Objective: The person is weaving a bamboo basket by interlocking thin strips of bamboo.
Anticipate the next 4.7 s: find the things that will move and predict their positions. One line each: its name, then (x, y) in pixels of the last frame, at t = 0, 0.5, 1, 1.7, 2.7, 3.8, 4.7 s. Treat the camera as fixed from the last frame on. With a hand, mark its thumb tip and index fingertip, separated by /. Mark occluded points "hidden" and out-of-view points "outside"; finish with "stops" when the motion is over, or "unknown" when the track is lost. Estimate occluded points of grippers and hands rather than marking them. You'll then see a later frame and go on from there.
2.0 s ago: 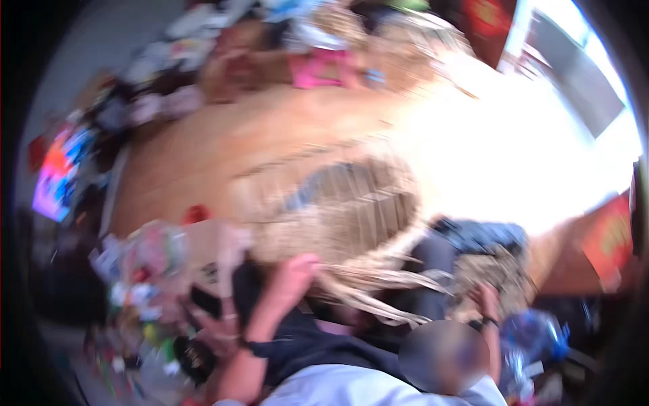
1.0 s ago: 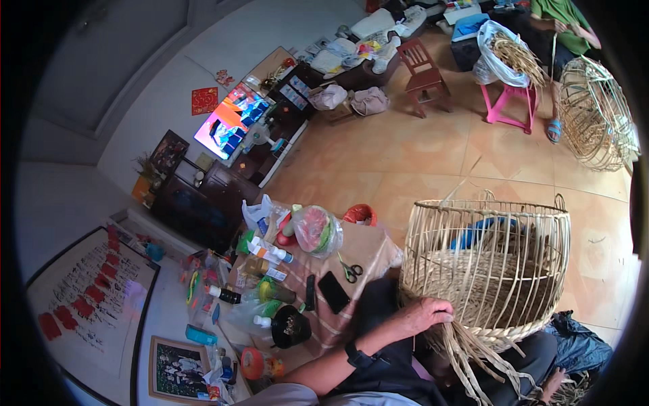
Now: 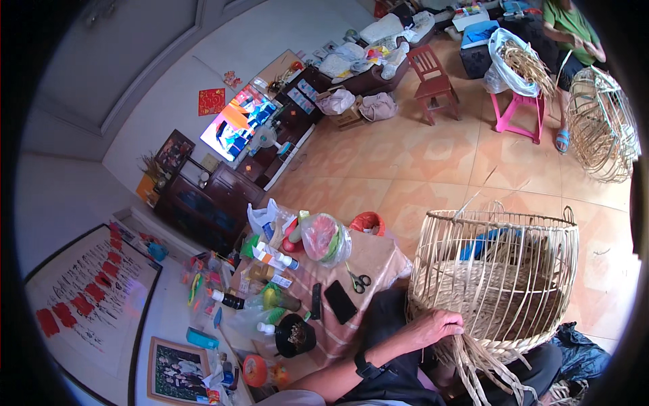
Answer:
woven bamboo basket: (494, 284) (484, 285) (471, 287) (469, 282) (470, 282) (475, 287) (469, 285)
thin bamboo strip: hidden hidden hidden (504, 328) (487, 327) (482, 340) (497, 345)
left hand: (462, 329)/(457, 327) (470, 328)/(466, 325) (471, 324)/(467, 320) (474, 322)/(483, 305) (477, 318)/(475, 314) (465, 331)/(466, 328) (470, 330)/(476, 330)
right hand: (548, 392)/(558, 383) (566, 383)/(575, 374) unknown

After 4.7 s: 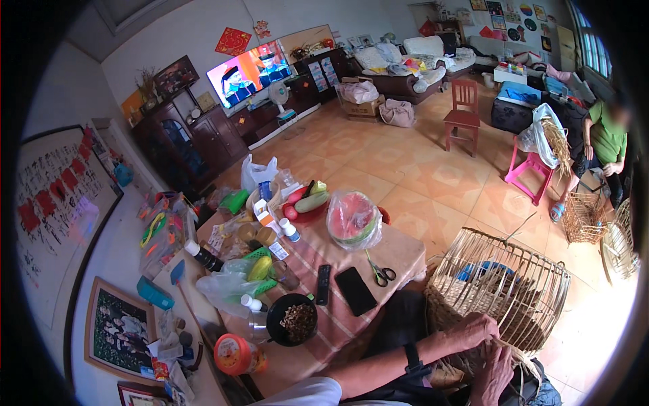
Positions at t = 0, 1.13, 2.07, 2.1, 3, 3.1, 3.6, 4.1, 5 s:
thin bamboo strip: (512, 350) (513, 353) (542, 321) (544, 318) hidden hidden hidden hidden hidden
left hand: (490, 337)/(494, 337) (484, 346)/(495, 335) (488, 337)/(492, 335) (488, 338)/(493, 337) (484, 353)/(494, 333) (482, 356)/(490, 339) (496, 346)/(488, 347) (489, 330)/(499, 326) (492, 334)/(504, 332)
right hand: (484, 359)/(496, 343) (506, 353)/(496, 351) (494, 330)/(500, 328) (494, 328)/(499, 327) (504, 326)/(505, 323) (502, 328)/(505, 320) (501, 345)/(506, 336) (507, 351)/(500, 365) (485, 374)/(508, 360)

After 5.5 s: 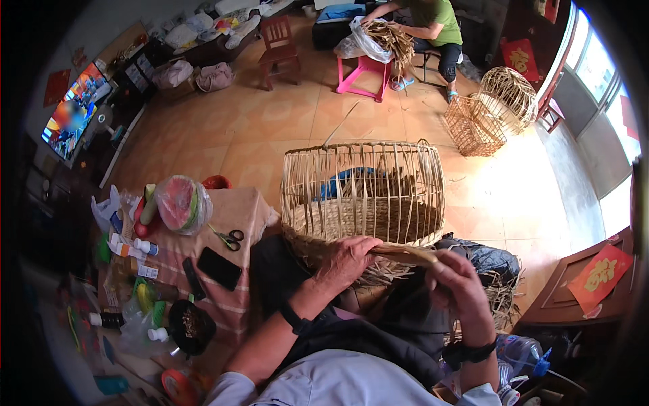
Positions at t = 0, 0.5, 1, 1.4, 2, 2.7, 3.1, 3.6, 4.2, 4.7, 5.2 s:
left hand: (377, 258)/(379, 242) (375, 249)/(376, 243) (383, 249)/(381, 220) (387, 254)/(389, 231) (389, 258)/(391, 238) (381, 254)/(388, 240) (369, 263)/(378, 251) (346, 252)/(357, 235) (354, 244)/(363, 227) (360, 239)/(364, 231) (356, 239)/(359, 238)
right hand: (440, 263)/(427, 262) (396, 273)/(398, 253) (399, 202)/(400, 200) (395, 219)/(398, 224) (423, 248)/(423, 244) (422, 229)/(422, 224) (420, 227)/(419, 236) (419, 208)/(412, 212) (434, 252)/(427, 248) (478, 246)/(465, 241) (403, 290)/(400, 268)

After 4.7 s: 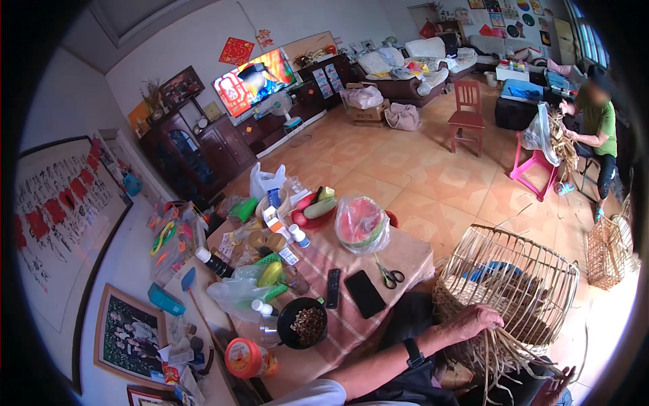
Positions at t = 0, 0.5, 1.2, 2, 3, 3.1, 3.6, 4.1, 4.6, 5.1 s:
left hand: (494, 327)/(500, 322) (492, 326)/(494, 326) (481, 338)/(489, 328) (483, 332)/(491, 328) (489, 323)/(490, 318) (482, 327)/(490, 319) (490, 337)/(497, 320) (492, 335)/(495, 326) (487, 339)/(498, 329) (487, 327)/(501, 319)
right hand: (563, 371)/(557, 363) (507, 381)/(514, 362) (486, 348)/(498, 333) (485, 350)/(487, 340) (489, 341)/(500, 330) (497, 315)/(502, 313) (520, 301)/(519, 308) (512, 313)/(514, 310) (518, 334)/(525, 323) (534, 358)/(519, 371)

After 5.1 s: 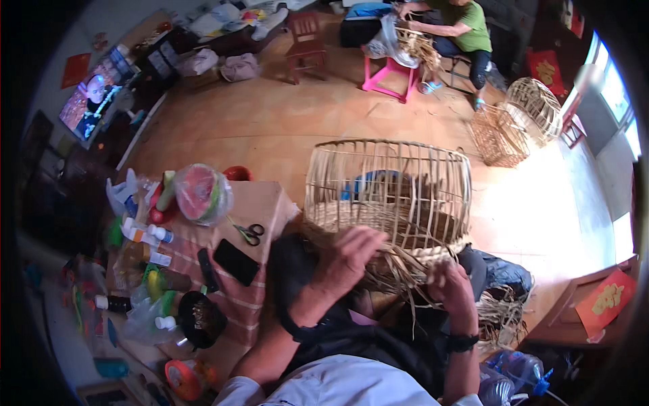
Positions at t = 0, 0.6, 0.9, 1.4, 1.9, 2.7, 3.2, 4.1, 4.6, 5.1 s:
left hand: (372, 249)/(384, 235) (397, 247)/(402, 239) (396, 247)/(397, 243) (390, 260)/(394, 246) (392, 249)/(392, 238) (401, 252)/(400, 232) (403, 260)/(405, 241) (397, 262)/(404, 248) (406, 250)/(410, 242) (399, 244)/(408, 239)
right hand: (452, 261)/(440, 279) (433, 285)/(435, 275) (408, 293)/(402, 292) (465, 272)/(445, 282) (405, 246)/(405, 245) (412, 210)/(417, 218) (418, 224)/(415, 215) (417, 259)/(421, 261) (485, 260)/(475, 253) (503, 275)/(503, 289)

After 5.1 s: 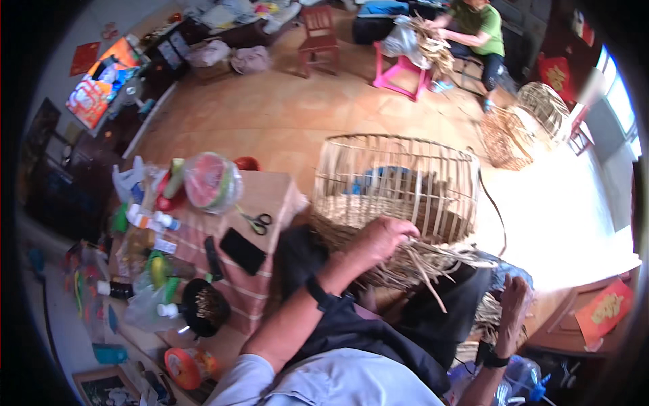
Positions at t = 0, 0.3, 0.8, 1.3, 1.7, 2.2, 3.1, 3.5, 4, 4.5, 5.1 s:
left hand: (406, 238)/(416, 234) (409, 239)/(416, 234) (410, 251)/(417, 241) (413, 246)/(411, 240) (410, 244)/(413, 237) (417, 252)/(417, 229) (417, 253)/(418, 244) (415, 254)/(416, 246) (389, 257)/(397, 247) (373, 251)/(381, 234) (362, 246)/(373, 233)
right hand: (507, 275)/(506, 289) (433, 272)/(442, 262) (433, 273)/(429, 261) (524, 276)/(514, 254) (423, 231)/(424, 230) (433, 213)/(434, 215) (436, 247)/(439, 243) (453, 222)/(450, 226) (432, 233)/(430, 242) (421, 221)/(414, 220) (505, 253)/(499, 254)

